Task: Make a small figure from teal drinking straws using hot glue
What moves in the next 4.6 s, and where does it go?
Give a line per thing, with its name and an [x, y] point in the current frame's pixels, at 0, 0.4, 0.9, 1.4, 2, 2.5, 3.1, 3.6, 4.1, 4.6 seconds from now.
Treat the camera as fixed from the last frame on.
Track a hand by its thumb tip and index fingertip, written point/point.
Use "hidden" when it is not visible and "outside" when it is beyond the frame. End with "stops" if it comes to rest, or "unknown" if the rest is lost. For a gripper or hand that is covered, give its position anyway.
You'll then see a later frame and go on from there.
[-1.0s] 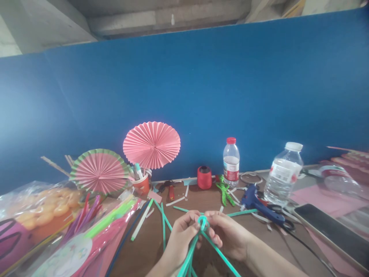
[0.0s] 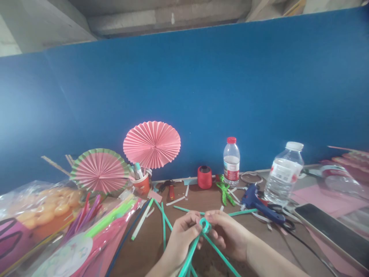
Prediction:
teal straw figure with looped head: [202, 231] [201, 228] [200, 227] [198, 222] [200, 228] [202, 231] [198, 229] [199, 224] stops
left hand: [203, 223]/[202, 230] [202, 221]/[201, 228] [201, 220]/[199, 226] [194, 212]/[196, 218] [199, 216]/[204, 223] [199, 218]/[205, 226] [195, 216]/[198, 219] [206, 226]/[201, 225] [205, 226]/[203, 233] [205, 223]/[206, 228]
right hand: [204, 216]/[209, 226] [204, 213]/[205, 217] [204, 217]/[204, 217] [201, 216]/[204, 218] [206, 215]/[209, 227] [204, 216]/[202, 229] [204, 216]/[207, 221] [206, 222]/[202, 220] [204, 225]/[201, 223] [208, 222]/[202, 222]

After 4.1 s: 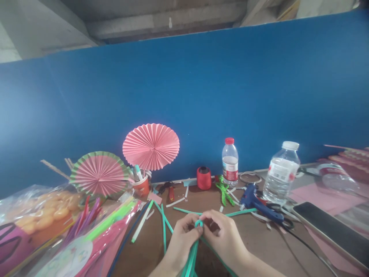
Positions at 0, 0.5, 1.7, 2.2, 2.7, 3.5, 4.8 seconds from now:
left hand: [204, 226]/[202, 234] [204, 223]/[205, 228] [203, 221]/[203, 218] [202, 221]/[205, 219] [203, 223]/[200, 211] [202, 222]/[200, 215] [204, 230]/[206, 229]
right hand: [204, 225]/[200, 224] [207, 222]/[201, 223] [207, 223]/[202, 221] [206, 222]/[201, 223] [206, 218]/[203, 218] stops

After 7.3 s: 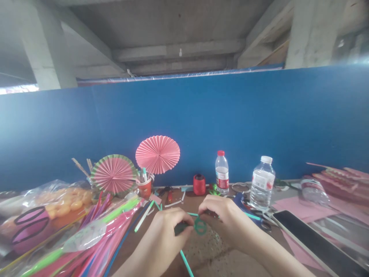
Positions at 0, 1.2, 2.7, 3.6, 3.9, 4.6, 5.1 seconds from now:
teal straw figure with looped head: [198, 224] [190, 209] [199, 229] [189, 208] [187, 205] [186, 203] [197, 222]
left hand: [189, 227]/[195, 229] [184, 212]/[186, 215] [197, 229]/[196, 232] [183, 208]/[185, 213] [182, 205]/[184, 210] [184, 206]/[182, 210] [195, 224]/[194, 227]
right hand: [205, 216]/[204, 223] [202, 233]/[193, 223] [200, 215]/[197, 218] [201, 216]/[196, 220] [196, 220]/[193, 229] [198, 208]/[196, 209] [205, 210]/[202, 213]

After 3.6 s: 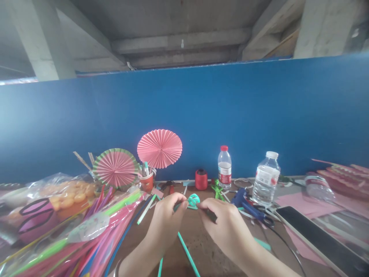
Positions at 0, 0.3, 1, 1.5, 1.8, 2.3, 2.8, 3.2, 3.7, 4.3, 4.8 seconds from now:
teal straw figure with looped head: [192, 202] [190, 199] [189, 197] [200, 216] [201, 225] [191, 201] [189, 197] [190, 199] [197, 209] [190, 199] [190, 196]
left hand: [186, 202]/[188, 207] [185, 199]/[187, 204] [187, 200]/[185, 204] [198, 218]/[198, 222] [192, 223]/[196, 229] [185, 202]/[188, 206] [179, 199]/[182, 201] [186, 198]/[186, 202] [190, 210]/[193, 213] [183, 201]/[185, 203] [183, 198]/[185, 201]
right hand: [205, 210]/[199, 214] [200, 215]/[196, 223] [201, 202]/[199, 203] [208, 204]/[205, 208] [209, 205]/[209, 211] [209, 208]/[203, 214] [191, 213]/[195, 222] [198, 205]/[196, 209] [206, 197]/[205, 201] [203, 209]/[196, 209] [192, 207]/[194, 216]

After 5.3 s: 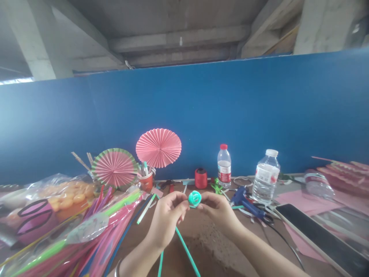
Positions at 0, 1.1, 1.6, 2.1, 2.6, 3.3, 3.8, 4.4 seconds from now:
teal straw figure with looped head: [193, 201] [190, 195] [192, 200] [195, 206] [194, 201] [187, 195] [190, 207] [194, 212]
left hand: [188, 200]/[189, 203] [186, 197]/[187, 191] [190, 198]/[193, 196] [195, 206]/[196, 211] [187, 209]/[194, 197] [186, 198]/[187, 192] [190, 206]/[191, 208] [194, 210]/[193, 214]
right hand: [196, 205]/[196, 204] [199, 204]/[199, 207] [198, 204]/[196, 194] [199, 208]/[193, 196] [196, 203]/[190, 196] [198, 203]/[199, 207] [197, 207]/[195, 202] [197, 208]/[194, 208]

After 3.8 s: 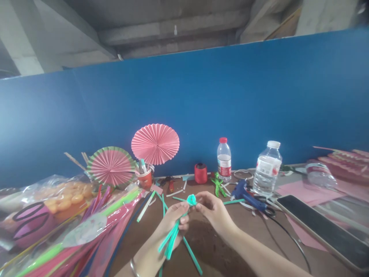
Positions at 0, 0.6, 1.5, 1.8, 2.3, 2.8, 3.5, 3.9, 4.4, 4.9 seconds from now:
left hand: [189, 204]/[190, 206] [193, 207]/[193, 210] [190, 202]/[191, 202] [191, 201]/[188, 195] [190, 201]/[191, 200] [188, 200]/[191, 198] [188, 201]/[191, 201] [188, 201]/[188, 198] [195, 208]/[191, 201] [193, 202]/[192, 201]
right hand: [196, 204]/[195, 199] [197, 204]/[194, 205] [199, 205]/[199, 208] [199, 205]/[199, 208] [199, 205]/[198, 206] [197, 206]/[197, 210] [194, 203]/[192, 210] [195, 202]/[194, 207] [194, 203]/[194, 207] [195, 206]/[198, 202]

